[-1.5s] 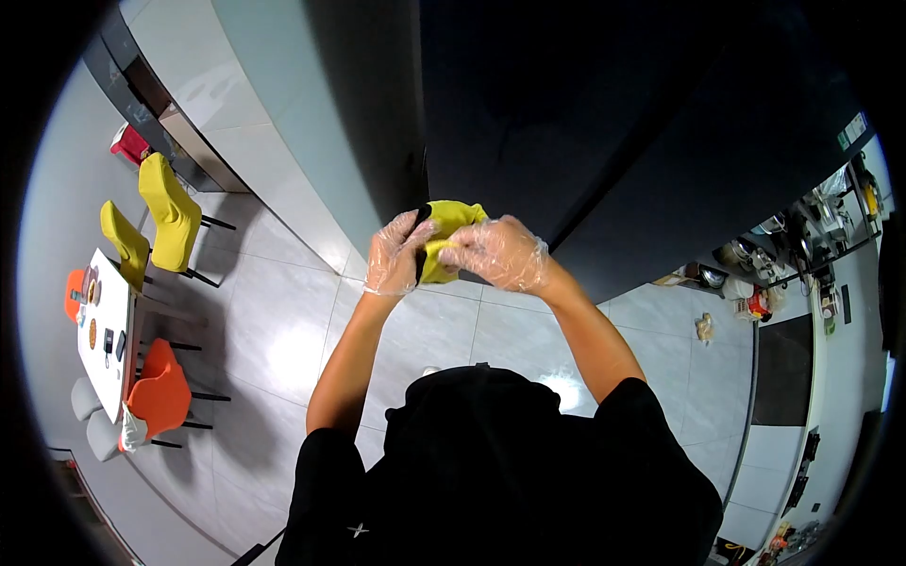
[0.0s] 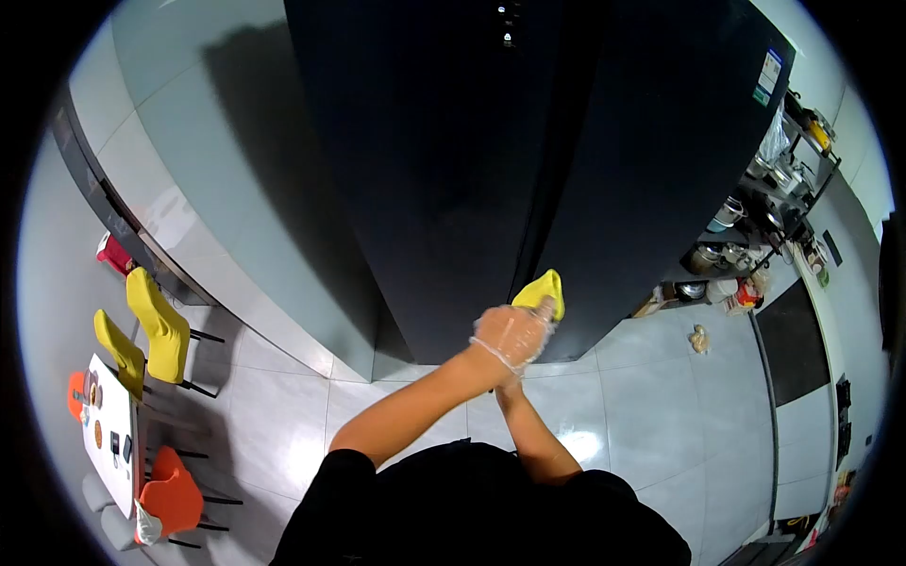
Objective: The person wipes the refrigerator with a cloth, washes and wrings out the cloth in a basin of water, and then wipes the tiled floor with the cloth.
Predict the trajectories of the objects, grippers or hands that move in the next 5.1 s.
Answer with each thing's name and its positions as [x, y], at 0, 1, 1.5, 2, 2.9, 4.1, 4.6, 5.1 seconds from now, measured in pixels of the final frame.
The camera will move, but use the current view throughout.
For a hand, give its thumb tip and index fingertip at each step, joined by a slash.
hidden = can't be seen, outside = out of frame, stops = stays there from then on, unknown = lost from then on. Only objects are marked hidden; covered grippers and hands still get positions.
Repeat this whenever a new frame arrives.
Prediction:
yellow cloth with black trim: [541, 297] [361, 260] [396, 306] [446, 212] [441, 270] [498, 194] [476, 325] [461, 281]
left hand: [553, 331]/[540, 305] [401, 336]/[385, 329] [402, 329]/[373, 320] [402, 315]/[385, 304] [408, 320]/[391, 311] [425, 353]/[402, 343] [425, 366]/[405, 354] [432, 363]/[413, 350]
right hand: [473, 336]/[521, 308] [373, 267]/[353, 255] [404, 304]/[391, 299] [469, 228]/[465, 208] [459, 276]/[455, 266] [498, 213]/[513, 203] [483, 323]/[476, 323] [468, 283]/[464, 283]

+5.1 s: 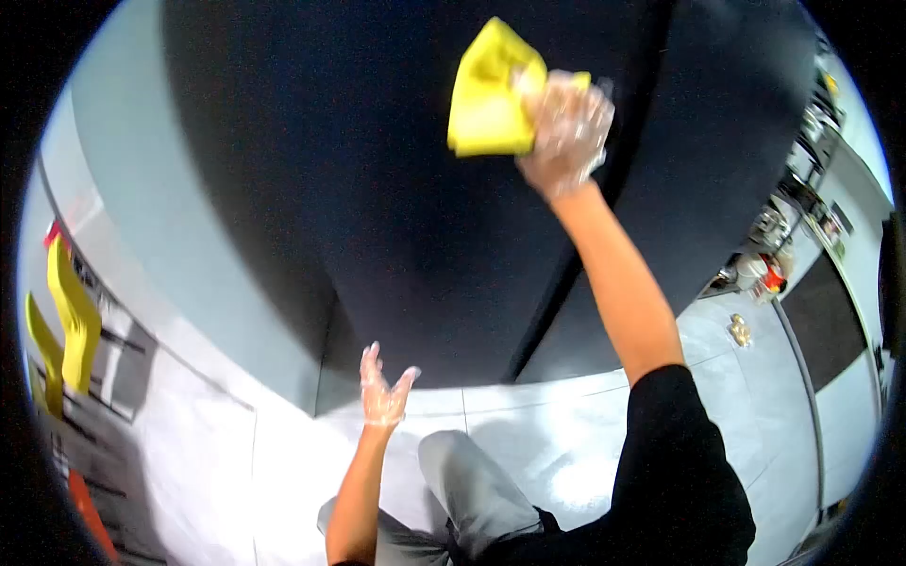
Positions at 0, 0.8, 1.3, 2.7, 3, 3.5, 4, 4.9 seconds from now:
yellow cloth with black trim: [503, 93] [386, 183] [429, 396] [305, 160] [369, 363] [326, 47] [418, 387] [420, 396]
left hand: [414, 374]/[375, 349] [379, 437]/[367, 416] [404, 466]/[391, 447] [408, 451]/[396, 437] [407, 456]/[394, 441] [406, 453]/[400, 443] [404, 467]/[396, 455] [401, 463]/[395, 454]
right hand: [517, 114]/[517, 84] [384, 179]/[350, 159] [433, 393]/[421, 383] [349, 172]/[297, 151] [378, 360]/[353, 356] [369, 68]/[324, 25] [425, 385]/[405, 379] [432, 395]/[412, 387]

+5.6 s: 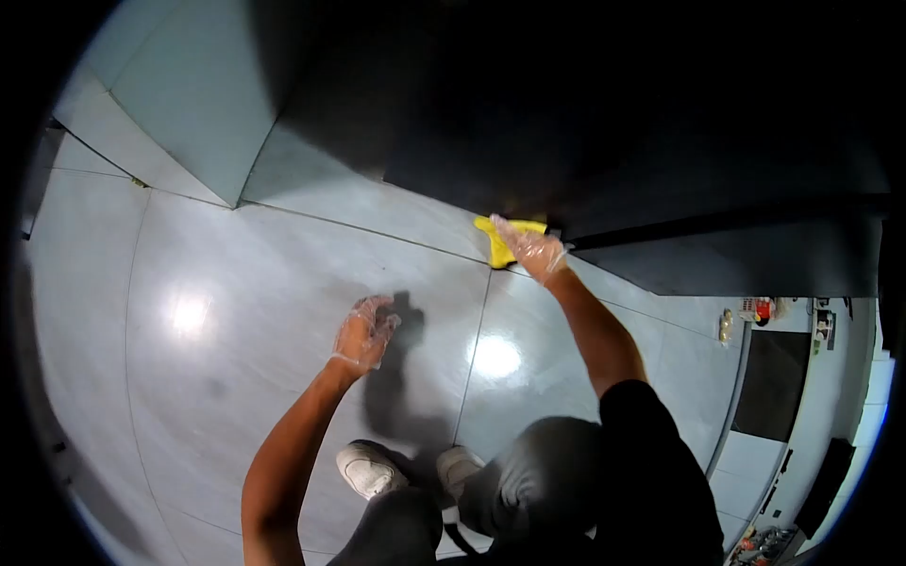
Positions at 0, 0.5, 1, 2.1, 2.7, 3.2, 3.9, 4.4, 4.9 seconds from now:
yellow cloth with black trim: [505, 239] [771, 175] [510, 238] [329, 205] [223, 449] [280, 557] [292, 556] [312, 543] [311, 537]
left hand: [391, 322]/[388, 301] [419, 313]/[422, 291] [388, 330]/[388, 309] [327, 322]/[325, 303] [210, 455]/[212, 436] [266, 565]/[265, 561] outside [329, 527]/[325, 550] [334, 523]/[312, 546]
right hand: [534, 238]/[503, 213] [769, 189]/[787, 180] [522, 245]/[528, 233] [326, 225]/[324, 214] [240, 464]/[229, 459] [266, 559]/[258, 549] [279, 557]/[270, 550] [309, 534]/[292, 549] [314, 521]/[301, 540]

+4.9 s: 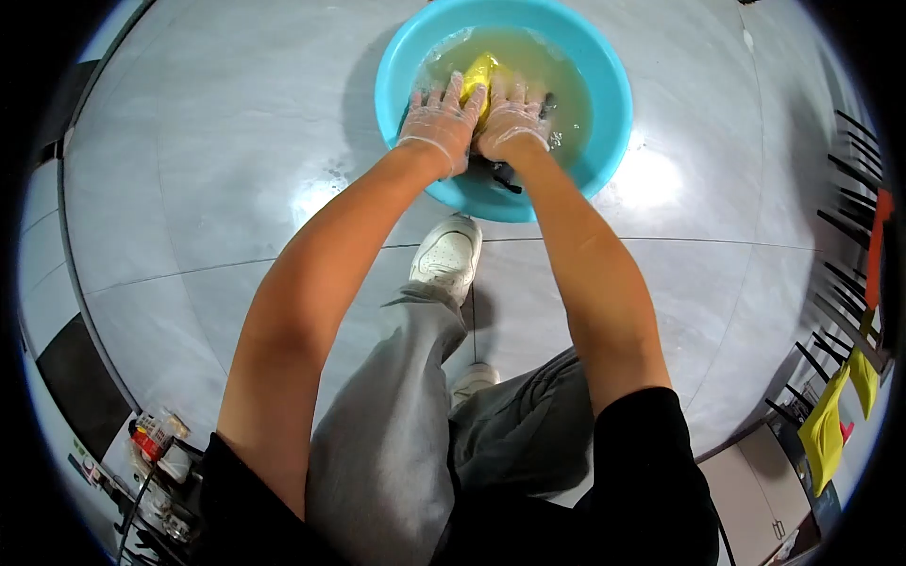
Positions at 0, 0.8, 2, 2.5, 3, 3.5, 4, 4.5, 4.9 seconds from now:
yellow cloth with black trim: [483, 99] [494, 123] [506, 114] [519, 108] [523, 145] [520, 129] [525, 120] [502, 137] [526, 140]
left hand: [454, 151]/[481, 87] [477, 128]/[481, 112] [489, 128]/[487, 110] [497, 108]/[505, 98] [520, 115]/[523, 102] [497, 136]/[500, 130] [532, 161]/[542, 152] [524, 149]/[524, 150] [518, 105]/[534, 100]
right hand: [481, 131]/[497, 76] [497, 117]/[505, 112] [510, 122]/[511, 101] [497, 132]/[484, 104] [490, 148]/[488, 141] [512, 136]/[520, 125] [533, 91]/[517, 79] [520, 133]/[489, 74] [553, 101]/[495, 107]

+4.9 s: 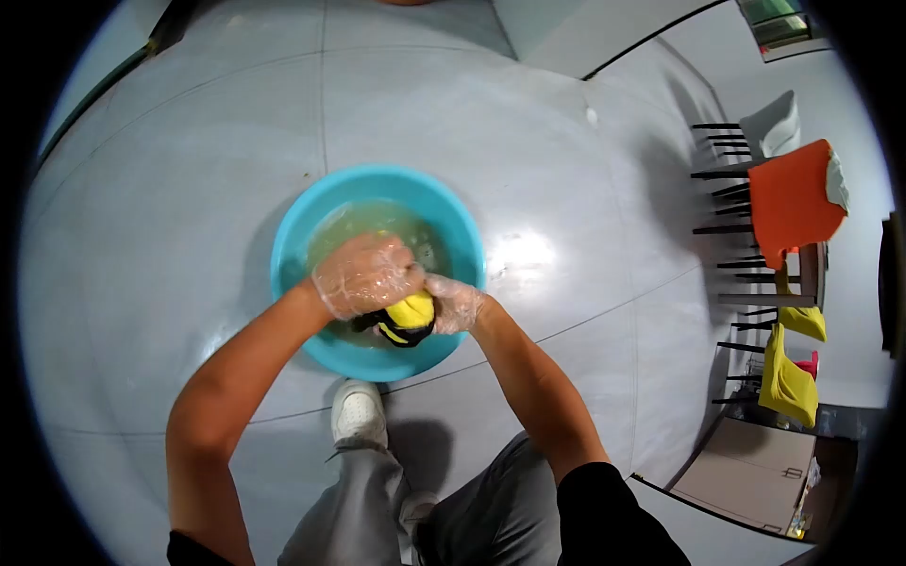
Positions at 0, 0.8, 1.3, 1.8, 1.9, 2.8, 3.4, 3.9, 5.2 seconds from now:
yellow cloth with black trim: [405, 314] [379, 305] [411, 318] [388, 236] [389, 221] [412, 280] [435, 297] [432, 300] [442, 296]
turquoise plastic basin: [377, 272] [377, 272] [377, 272] [377, 272] [377, 272] [377, 272] [365, 253] [371, 208] [381, 66]
left hand: [394, 286]/[406, 279] [368, 298]/[369, 293] [425, 355]/[420, 339] [400, 281]/[404, 275] [405, 286]/[407, 265] [332, 310]/[310, 268] [286, 275]/[289, 281] [297, 256]/[303, 261] [331, 106]/[336, 114]
right hand: [420, 283]/[376, 286] [367, 313]/[369, 306] [412, 290]/[400, 288] [357, 205]/[370, 207] [352, 192]/[372, 195] [431, 292]/[429, 263] [431, 313]/[440, 286] [440, 309]/[451, 282] [435, 308]/[450, 294]

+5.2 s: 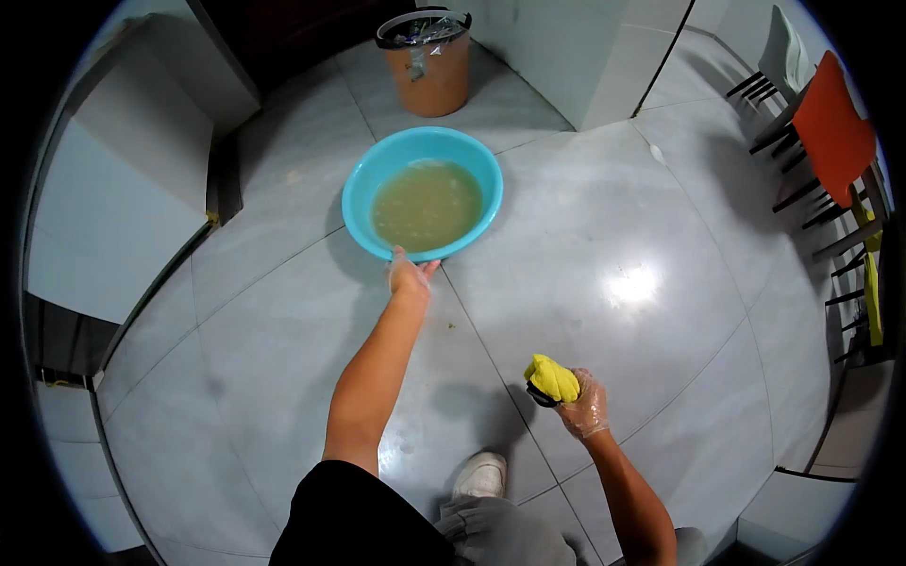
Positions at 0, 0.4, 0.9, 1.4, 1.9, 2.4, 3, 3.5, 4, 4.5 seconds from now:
yellow cloth with black trim: [552, 381] [551, 380] [567, 381] [641, 359] [725, 440] [693, 517] outside [519, 548] [524, 557] [621, 551]
turquoise plastic basin: [422, 194] [393, 167] [374, 157] stops
left hand: [397, 244]/[403, 247] [367, 208]/[375, 217] [479, 332]/[479, 327] [656, 369]/[642, 356] [733, 430]/[725, 415] [706, 489]/[701, 482] outside [615, 562]/[613, 553] [613, 381]/[652, 356] [629, 355]/[626, 350]
right hand: [549, 393]/[558, 376] [553, 400]/[560, 382] [551, 402]/[565, 389] [649, 378]/[654, 353] [730, 455]/[730, 442] [718, 530]/[710, 536] [546, 551]/outside [519, 557]/[515, 548] [532, 565]/[521, 562] [624, 535]/[616, 541]

